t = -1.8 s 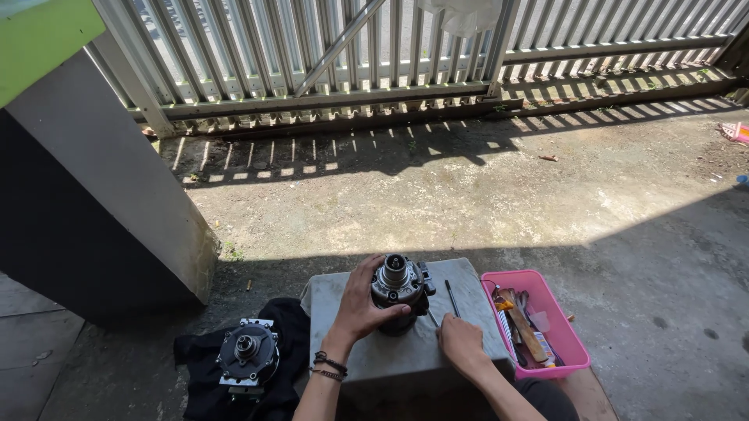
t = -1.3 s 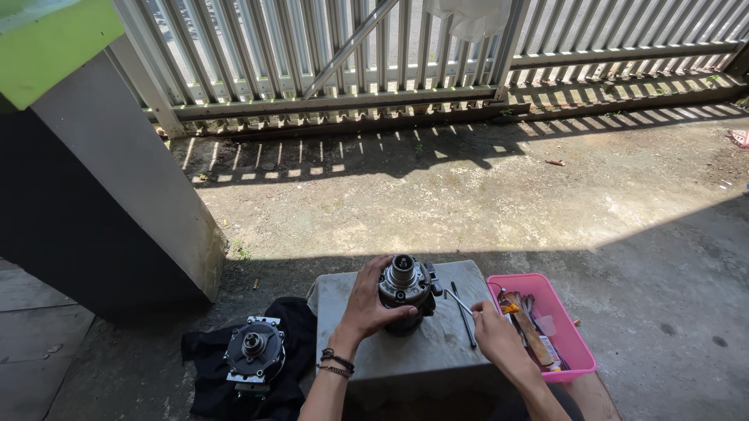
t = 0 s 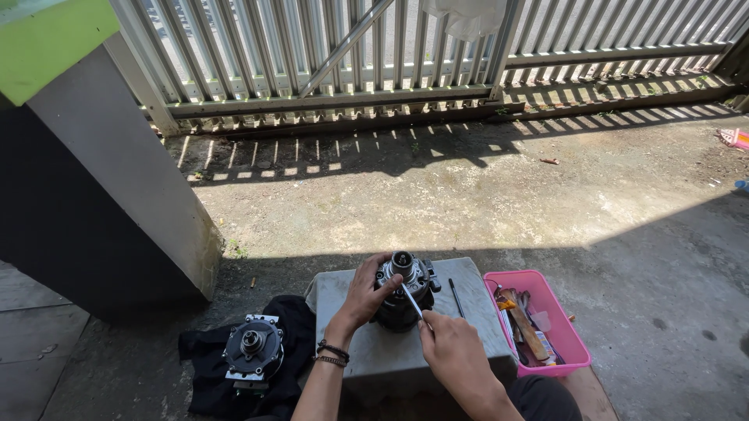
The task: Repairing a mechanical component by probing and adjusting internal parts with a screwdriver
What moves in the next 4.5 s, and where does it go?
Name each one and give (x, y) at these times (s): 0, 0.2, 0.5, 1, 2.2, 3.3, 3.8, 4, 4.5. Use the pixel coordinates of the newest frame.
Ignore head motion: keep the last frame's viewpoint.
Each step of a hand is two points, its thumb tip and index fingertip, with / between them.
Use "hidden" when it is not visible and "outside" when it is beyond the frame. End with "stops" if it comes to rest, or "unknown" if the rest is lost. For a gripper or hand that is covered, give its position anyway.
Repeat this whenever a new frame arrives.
silver L-shaped hex key: (420, 313) (416, 319) (412, 320) (411, 315) (419, 338) (420, 308) (418, 307) (417, 304) (420, 299)
left hand: (401, 281)/(395, 257) (405, 282)/(393, 257) (407, 285)/(393, 257) (427, 274)/(406, 253) (420, 273)/(416, 263) (419, 272)/(415, 256) (404, 311)/(352, 259) (402, 314)/(374, 266) (395, 296)/(374, 268)
right hand: (422, 325)/(425, 327) (417, 328)/(419, 332) (412, 331)/(416, 336) (418, 347)/(424, 322) (349, 366)/(341, 329) (423, 322)/(425, 299) (424, 325)/(423, 307) (412, 312)/(422, 310) (419, 302)/(426, 307)

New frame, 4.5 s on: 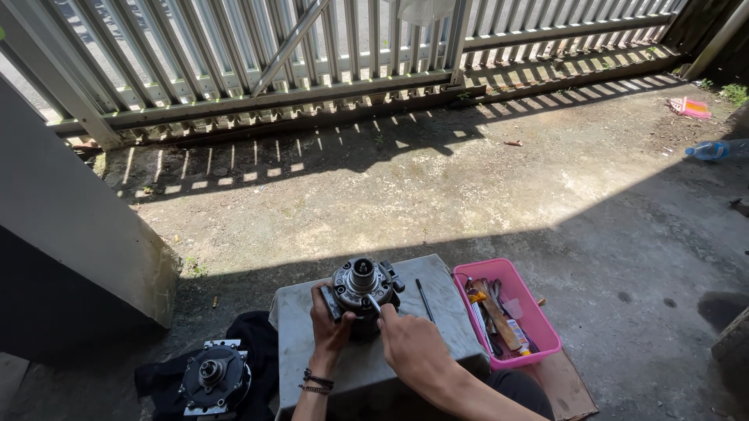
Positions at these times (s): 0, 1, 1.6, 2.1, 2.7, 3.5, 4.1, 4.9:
dark cylindrical compressor with silver top: (364, 295) (368, 305) stops
silver L-shaped hex key: (384, 318) (425, 324) (433, 338) (438, 333) (433, 310) (413, 300) (411, 303) (411, 307)
left hand: (357, 316)/(336, 285) (394, 305)/(353, 286) (395, 282)/(364, 284) (404, 295)/(363, 285) (400, 293)/(368, 274) stops
right hand: (383, 322)/(391, 325) (421, 324)/(422, 334) (427, 330)/(419, 331) (434, 334)/(439, 341) (435, 310)/(441, 320) (432, 314)/(439, 314) (429, 306)/(432, 307) (428, 312)/(432, 315)

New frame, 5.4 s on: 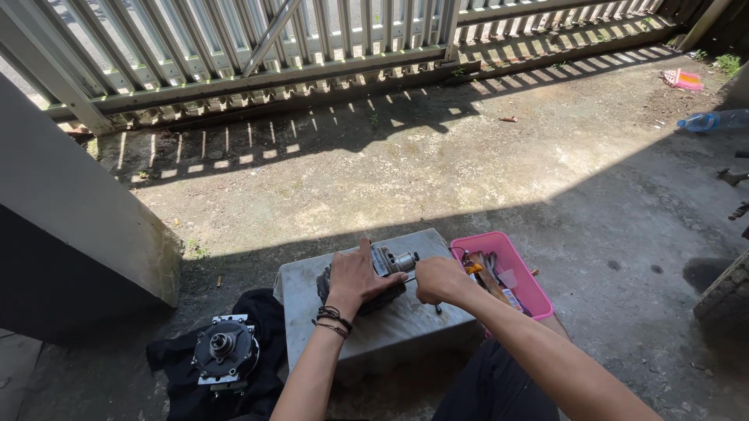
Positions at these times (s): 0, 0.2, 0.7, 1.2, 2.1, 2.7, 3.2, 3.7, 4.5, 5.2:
silver L-shaped hex key: (414, 278) (415, 278) (424, 276) (429, 299) (439, 294) (437, 277) (428, 272) (420, 266) (455, 264) (421, 268)
left hand: (405, 274)/(366, 248) (403, 269)/(364, 244) (402, 263)/(366, 244) (404, 269)/(358, 246) (407, 280)/(360, 251) (377, 257)/(369, 245) (376, 255)/(370, 243) (376, 254)/(371, 244) (406, 281)/(369, 244) (399, 274)/(367, 251)
right hand: (430, 296)/(435, 292) (432, 296)/(437, 292) (438, 294)/(441, 294) (431, 320)/(434, 310) (435, 299)/(442, 305) (445, 277)/(435, 281) (437, 275)/(437, 288) (434, 269)/(432, 273) (442, 245)/(443, 257) (396, 253)/(410, 264)

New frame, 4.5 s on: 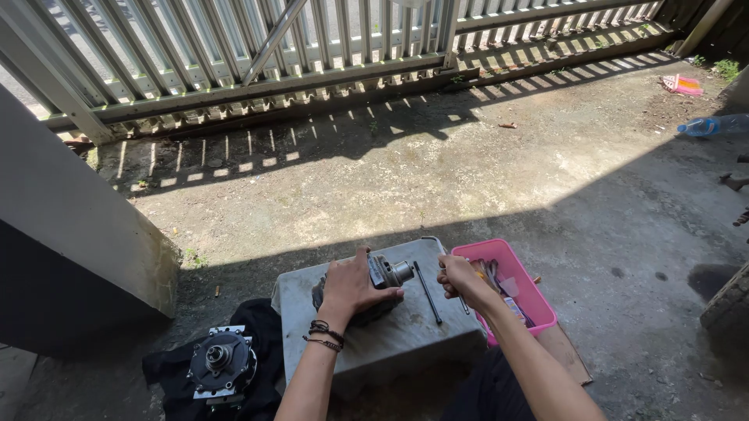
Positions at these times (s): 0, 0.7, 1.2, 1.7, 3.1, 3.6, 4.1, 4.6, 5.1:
dark cylindrical compressor with silver top: (366, 288) (366, 287) (357, 287) (349, 275) (360, 280) (365, 281) stops
silver L-shaped hex key: (453, 274) (419, 277) (382, 239) (364, 212) (408, 275) (400, 289) (396, 322) (387, 327) (416, 269)
left hand: (403, 292)/(366, 254) (396, 284)/(364, 261) (364, 299)/(332, 264) (357, 285)/(327, 254) (363, 298)/(325, 259) (365, 291)/(364, 259) (368, 279)/(380, 272) stops
right hand: (439, 254)/(441, 266) (394, 262)/(408, 274) (364, 254)/(381, 252) (351, 235)/(369, 226) (403, 274)/(413, 284) (392, 286)/(407, 295) (381, 295)/(392, 326) (373, 309)/(379, 334) (418, 274)/(423, 266)

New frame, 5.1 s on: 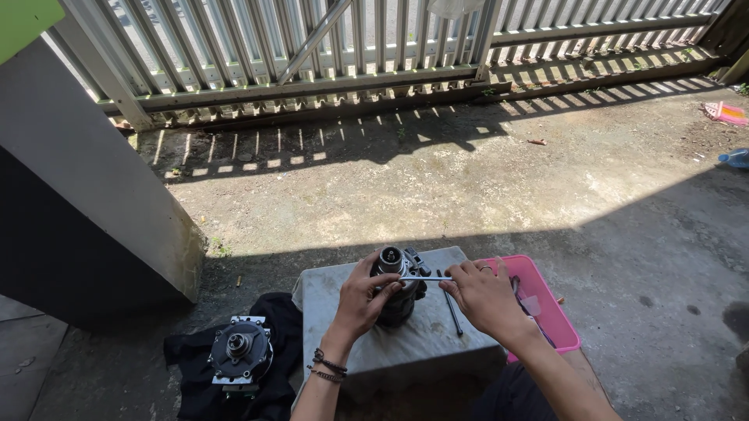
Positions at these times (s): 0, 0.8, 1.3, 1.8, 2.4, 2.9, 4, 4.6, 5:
silver L-shaped hex key: (442, 278) (410, 241) (438, 302) (427, 317) (418, 249) (406, 243) (438, 298) (408, 243) (417, 242)
right hand: (445, 284)/(449, 277) (414, 234)/(416, 229) (450, 320)/(454, 315) (438, 345)/(433, 352) (447, 257)/(424, 220) (409, 229)/(411, 216) (463, 316)/(475, 322) (421, 242)/(401, 212) (427, 235)/(429, 225)

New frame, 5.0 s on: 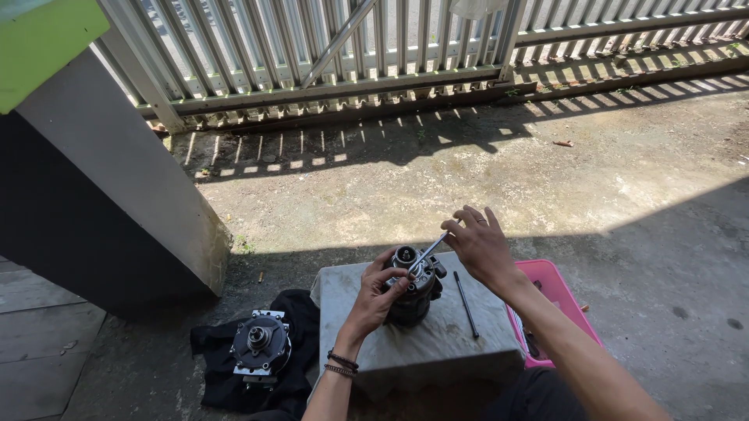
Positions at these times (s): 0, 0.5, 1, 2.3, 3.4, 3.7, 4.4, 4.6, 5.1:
silver L-shaped hex key: (434, 244) (452, 295) (442, 313) (437, 248) (452, 277) (432, 244) (446, 259) (457, 287) (439, 312)
right hand: (444, 237)/(447, 228) (472, 313)/(482, 323) (454, 344)/(462, 360) (450, 244)/(458, 238) (497, 292)/(469, 257) (443, 255)/(426, 222) (456, 260)/(463, 255) (476, 297)/(474, 299) (449, 334)/(461, 340)

